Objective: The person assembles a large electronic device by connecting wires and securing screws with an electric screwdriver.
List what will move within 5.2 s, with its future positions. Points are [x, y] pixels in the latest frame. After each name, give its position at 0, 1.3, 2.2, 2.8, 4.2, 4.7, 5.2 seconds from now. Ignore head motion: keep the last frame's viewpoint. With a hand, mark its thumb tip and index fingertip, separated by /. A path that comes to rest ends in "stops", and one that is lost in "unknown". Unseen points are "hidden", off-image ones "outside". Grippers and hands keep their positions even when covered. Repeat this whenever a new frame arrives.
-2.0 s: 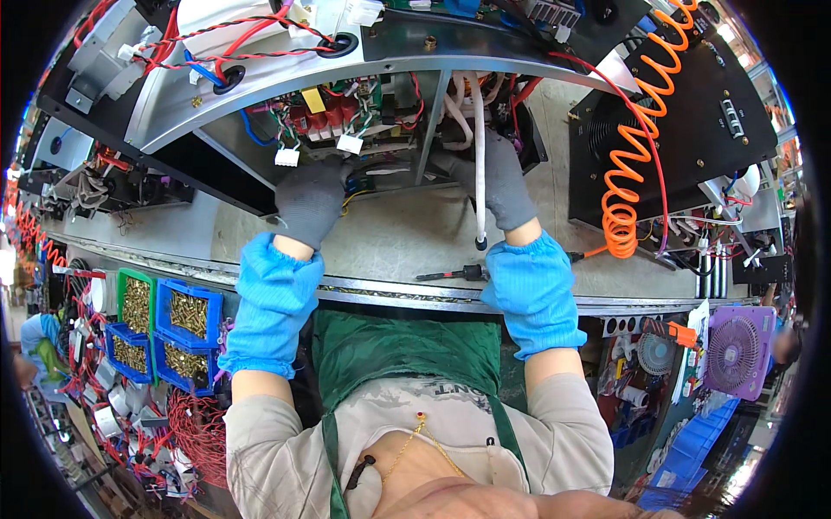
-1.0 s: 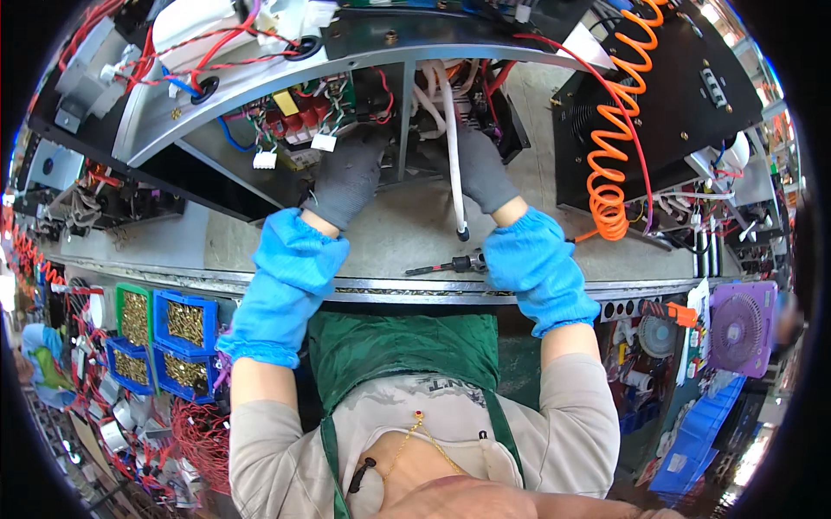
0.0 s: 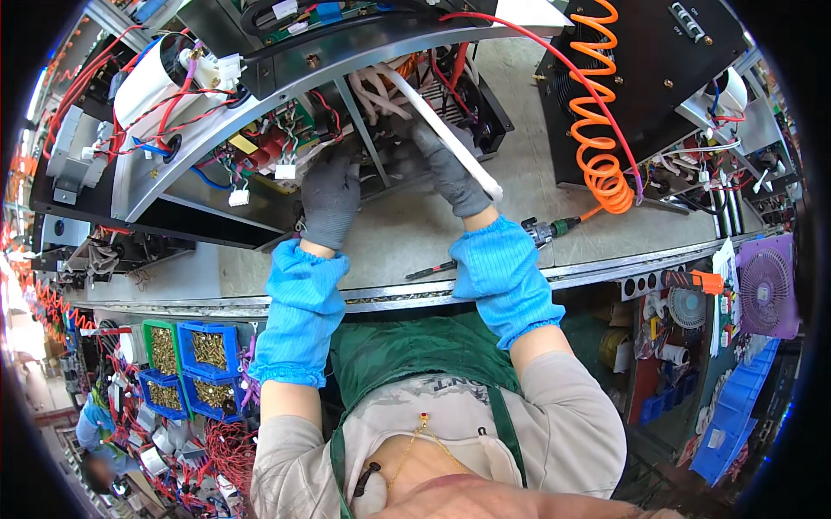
long white sleeved cable: [439, 128] [425, 134] [400, 123] [415, 113] [399, 112] [385, 119] [385, 119]
left hand: [353, 165]/[349, 151] [359, 168]/[342, 154] [314, 194]/[304, 196] [260, 238]/[250, 218] [293, 227]/[282, 213] [312, 182]/[314, 177] [331, 177]/[327, 169]
right hand: [415, 138]/[406, 136] [433, 161]/[432, 144] [411, 169]/[403, 151] [410, 156]/[413, 139] [345, 179]/[336, 166] [339, 177]/[342, 169] [336, 173]/[330, 156]

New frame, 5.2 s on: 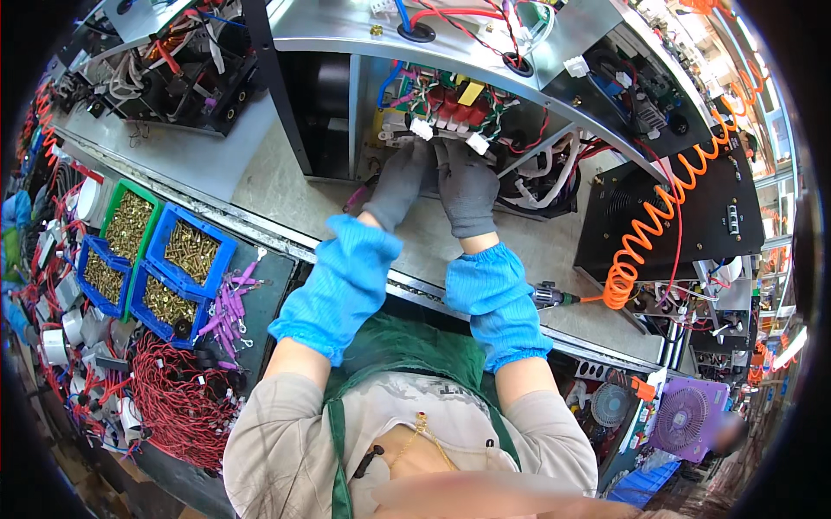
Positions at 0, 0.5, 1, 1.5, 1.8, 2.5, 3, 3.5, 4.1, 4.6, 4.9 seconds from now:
red cable with purple-sleeved ring terminal: [675, 195] [675, 195] [675, 195] [675, 195] [675, 195] [675, 195] [675, 195] [620, 201] [625, 155] [615, 142] [605, 129]
left hand: [434, 160]/[429, 150] [398, 163]/[394, 157] [390, 168]/[383, 163] [426, 160]/[424, 154] [410, 153]/[405, 146] [400, 154]/[382, 136] [398, 197]/[392, 187] [487, 179]/[491, 161] [476, 167]/[474, 156] [467, 166]/[461, 156] [467, 167]/[461, 159]
right hand: [445, 161]/[449, 144] [449, 158]/[451, 151] [444, 153]/[458, 151] [447, 145]/[461, 148] [452, 159]/[455, 147] [472, 185]/[477, 176] [559, 181]/[558, 173] [524, 179]/[528, 165] [523, 179]/[524, 168] [509, 179]/[509, 173] [513, 184]/[512, 177]

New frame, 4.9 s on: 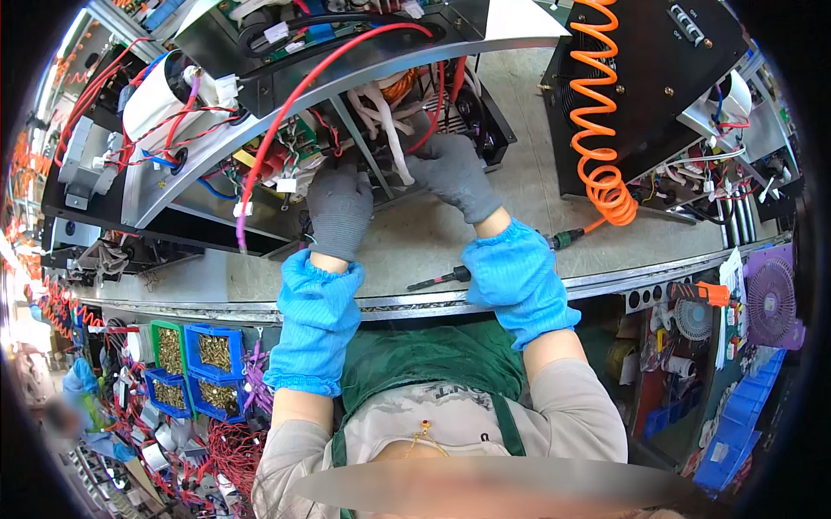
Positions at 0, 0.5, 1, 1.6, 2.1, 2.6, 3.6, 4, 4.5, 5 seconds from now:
red cable with purple-sleeved ring terminal: [288, 104] [292, 124] [336, 119] [449, 51] [446, 42] [440, 2] [320, 194] [308, 210] [303, 222] [291, 217]
left hand: [361, 176]/[353, 172] [366, 175]/[358, 154] [373, 174]/[364, 158] [373, 167]/[364, 155] [366, 166]/[359, 162] [294, 200]/[294, 195] [270, 246]/[270, 245] [271, 252]/[269, 246] [290, 246]/[288, 242] [274, 238]/[276, 231]
right hand: [404, 166]/[406, 157] [411, 159]/[416, 156] [411, 150]/[421, 150] [431, 149]/[436, 147] [404, 164]/[418, 149] [431, 122]/[438, 115] [444, 118]/[445, 110] [441, 123]/[442, 117] [455, 218]/[456, 206] [389, 211]/[381, 196]

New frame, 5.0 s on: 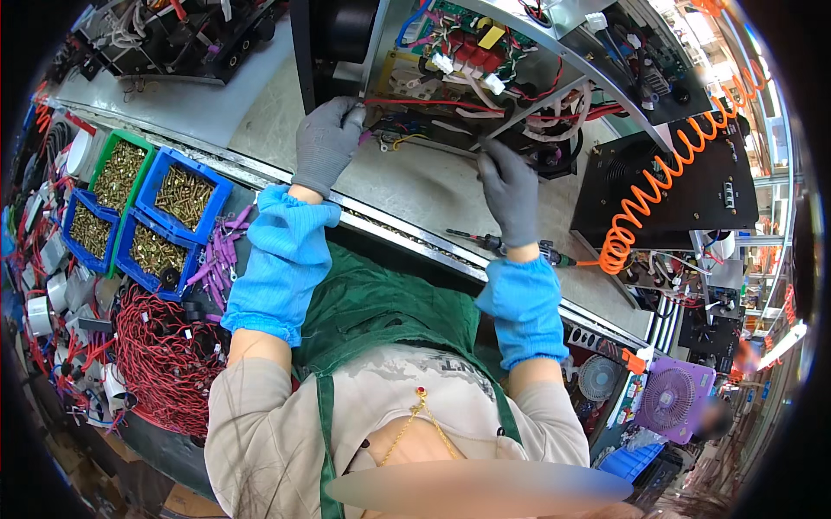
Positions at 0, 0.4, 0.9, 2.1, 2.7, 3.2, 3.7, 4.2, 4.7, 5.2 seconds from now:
short purple-sleeved lead with ring terminals: hidden hidden hidden [335, 178] [450, 188] [459, 195] [460, 200] [457, 196] [434, 202] [405, 201]
left hand: [361, 108]/[359, 104] [371, 110]/[368, 101] [203, 194]/[199, 181] [145, 232]/[142, 226] [117, 224]/[118, 216] [359, 173]/[364, 167] [387, 157]/[385, 149] [376, 165]/[375, 156] [171, 218]/[152, 207] [394, 187]/[398, 184]
right hand: [486, 159]/[485, 143] [475, 100]/[473, 98] [346, 212]/[336, 202] [334, 192]/[330, 194] [445, 199]/[441, 192] [456, 205]/[449, 200] [457, 208]/[451, 203] [454, 206]/[448, 204] [433, 211]/[428, 204] [428, 204]/[418, 192]

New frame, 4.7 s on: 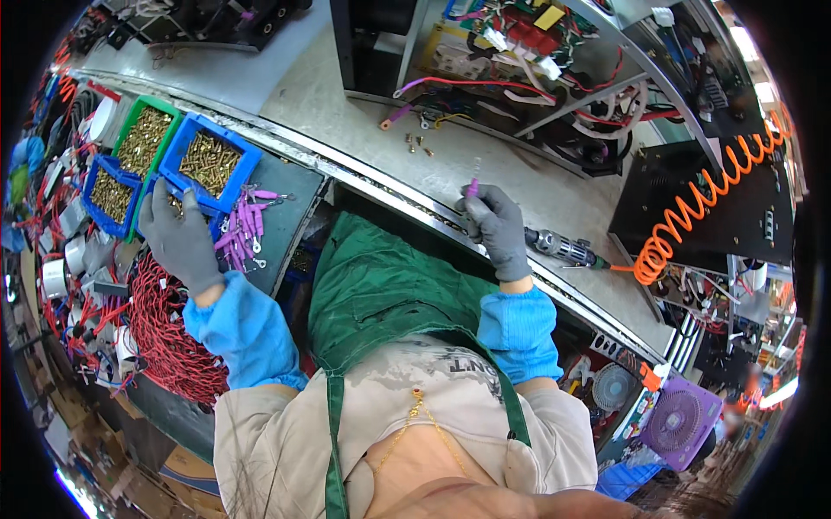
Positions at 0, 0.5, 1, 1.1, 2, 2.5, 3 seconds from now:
short purple-sleeved lead with ring terminals: [473, 188] [443, 185] [431, 176] [429, 188] [400, 181] [408, 183] [417, 185]
left hand: [193, 190]/[175, 177] [433, 170]/[437, 166] [405, 167]/[418, 164] [405, 178]/[414, 175] [396, 177]/[392, 179] [423, 188]/[425, 178] [414, 162]/[418, 164]
right hand: [472, 198]/[466, 190] [467, 190]/[457, 177] [465, 185]/[456, 177] [460, 191]/[455, 184] [428, 167]/[431, 160] [433, 180]/[436, 173] [441, 130]/[439, 124]

